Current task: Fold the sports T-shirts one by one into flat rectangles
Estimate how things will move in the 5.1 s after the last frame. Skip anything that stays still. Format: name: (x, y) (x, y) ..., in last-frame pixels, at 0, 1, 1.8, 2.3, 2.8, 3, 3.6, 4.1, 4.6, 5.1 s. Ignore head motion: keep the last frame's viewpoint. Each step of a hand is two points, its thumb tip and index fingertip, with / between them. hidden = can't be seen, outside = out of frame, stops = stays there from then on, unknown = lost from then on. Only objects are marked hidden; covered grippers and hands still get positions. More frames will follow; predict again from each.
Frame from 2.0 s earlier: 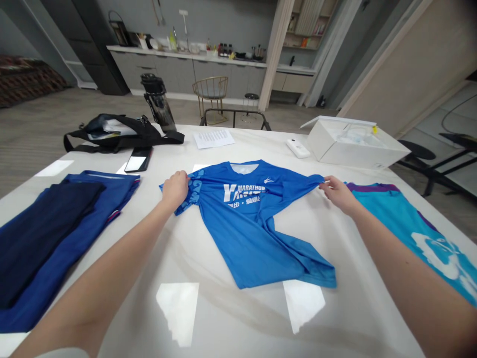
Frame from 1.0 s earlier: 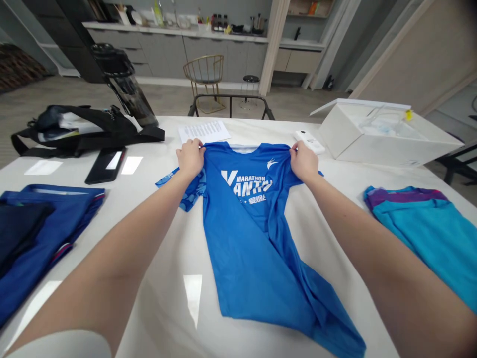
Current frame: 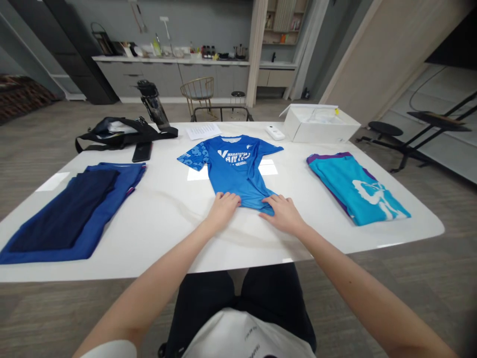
blue Yantai Marathon T-shirt: (237, 171) (243, 178) (243, 195) (241, 192) (241, 198) (242, 198) (242, 202) (241, 203) (241, 204) (241, 195)
left hand: (240, 203)/(240, 203) (227, 211)/(237, 205) (228, 245)/(227, 243) (197, 237)/(205, 236) (210, 255)/(211, 251) (212, 229)/(213, 225) (211, 187)/(209, 182) (205, 159)/(198, 154) (208, 152)/(201, 151) (218, 142)/(214, 140)
right hand: (262, 211)/(263, 203) (310, 219)/(301, 212) (302, 244)/(299, 244) (290, 237)/(290, 235) (289, 241)/(295, 241) (279, 224)/(284, 226) (273, 180)/(276, 182) (275, 156)/(278, 160) (264, 148)/(268, 148) (253, 140)/(256, 139)

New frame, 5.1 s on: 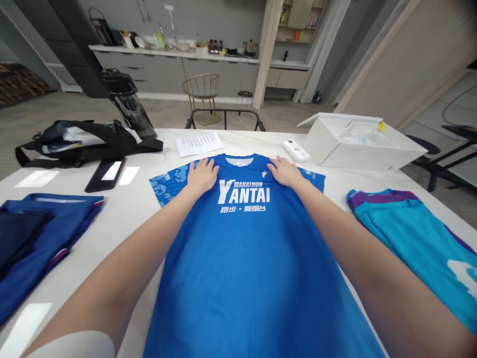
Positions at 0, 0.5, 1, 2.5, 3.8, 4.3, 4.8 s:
blue Yantai Marathon T-shirt: (246, 249) (245, 243) (252, 259) (252, 299) (249, 259) (250, 253) (247, 262)
left hand: (216, 167)/(211, 161) (232, 159)/(223, 150) (254, 230)/(251, 209) (229, 303)/(228, 266) (286, 170)/(286, 166) (287, 166)/(287, 166) (256, 153)/(259, 164)
right hand: (268, 165)/(271, 161) (256, 157)/(261, 152) (257, 223)/(259, 204) (295, 292)/(292, 274) (310, 176)/(311, 175) (333, 180)/(330, 176) (252, 147)/(253, 147)

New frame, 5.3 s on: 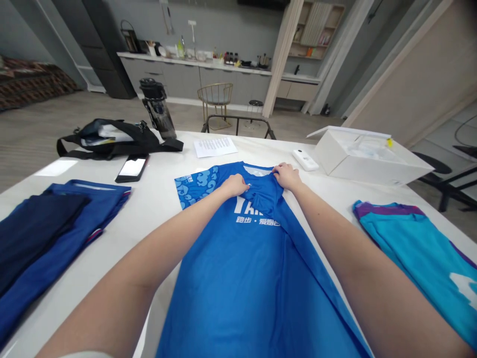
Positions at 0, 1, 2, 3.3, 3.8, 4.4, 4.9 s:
blue Yantai Marathon T-shirt: (252, 257) (249, 253) (243, 276) (251, 316) (248, 321) (245, 307) (245, 288)
left hand: (250, 186)/(245, 188) (242, 168)/(242, 172) (257, 219)/(262, 214) outside outside outside outside
right hand: (276, 172)/(273, 172) (283, 162)/(282, 165) (274, 238)/(276, 229) outside outside outside outside

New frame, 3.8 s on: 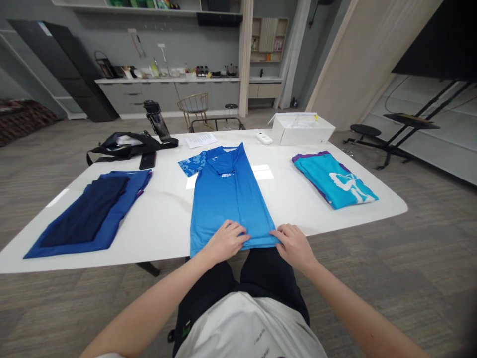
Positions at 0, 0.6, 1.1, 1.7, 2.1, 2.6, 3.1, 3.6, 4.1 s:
left hand: (244, 241)/(250, 238) (251, 248)/(248, 243) (247, 237)/(248, 236) (217, 155)/(214, 154) (217, 154)/(215, 157) (205, 153)/(203, 153) (185, 161)/(180, 165) (222, 127)/(220, 134) (224, 153)/(221, 153)
right hand: (277, 239)/(269, 235) (263, 232)/(268, 232) (271, 240)/(278, 239) (244, 152)/(243, 150) (241, 147)/(241, 147) (235, 144)/(236, 143) (210, 151)/(210, 151) (227, 142)/(227, 143) (238, 159)/(243, 160)

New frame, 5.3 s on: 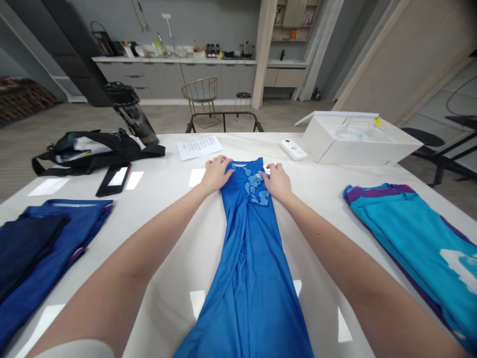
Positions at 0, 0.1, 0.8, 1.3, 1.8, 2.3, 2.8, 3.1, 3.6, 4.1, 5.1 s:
blue Yantai Marathon T-shirt: (250, 249) (249, 255) (251, 303) (250, 346) outside (261, 346) (259, 333) (261, 345) (267, 343) (259, 298) (254, 256)
left hand: (232, 170)/(233, 161) (235, 182)/(236, 174) (217, 328)/(208, 317) outside outside outside outside outside outside (224, 341)/(226, 338) (237, 242)/(237, 235)
right hand: (263, 174)/(265, 169) (259, 181)/(258, 177) (233, 292)/(225, 283) (239, 328)/(230, 321) outside outside outside outside outside (312, 325)/(306, 325) (285, 244)/(285, 243)

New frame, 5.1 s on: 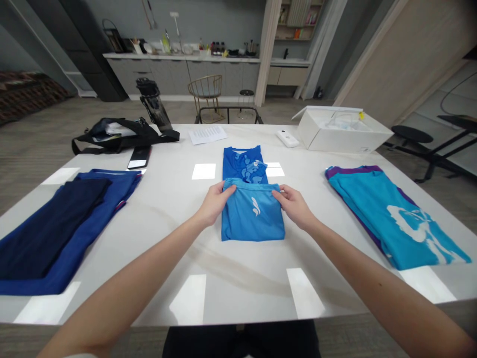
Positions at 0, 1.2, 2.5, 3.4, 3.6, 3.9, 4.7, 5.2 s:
blue Yantai Marathon T-shirt: (250, 199) (247, 177) stops
left hand: (239, 185)/(239, 186) (230, 154)/(228, 151) (242, 154)/(239, 147) (245, 161)/(246, 162) (245, 167)/(245, 165) (245, 175)/(245, 171) (248, 202)/(247, 186) (230, 210)/(233, 195)
right hand: (271, 190)/(273, 195) (259, 155)/(257, 155) (249, 149)/(256, 142) (249, 159)/(247, 159) (247, 166)/(248, 160) (247, 172)/(247, 170) (246, 196)/(246, 183) (261, 206)/(260, 192)

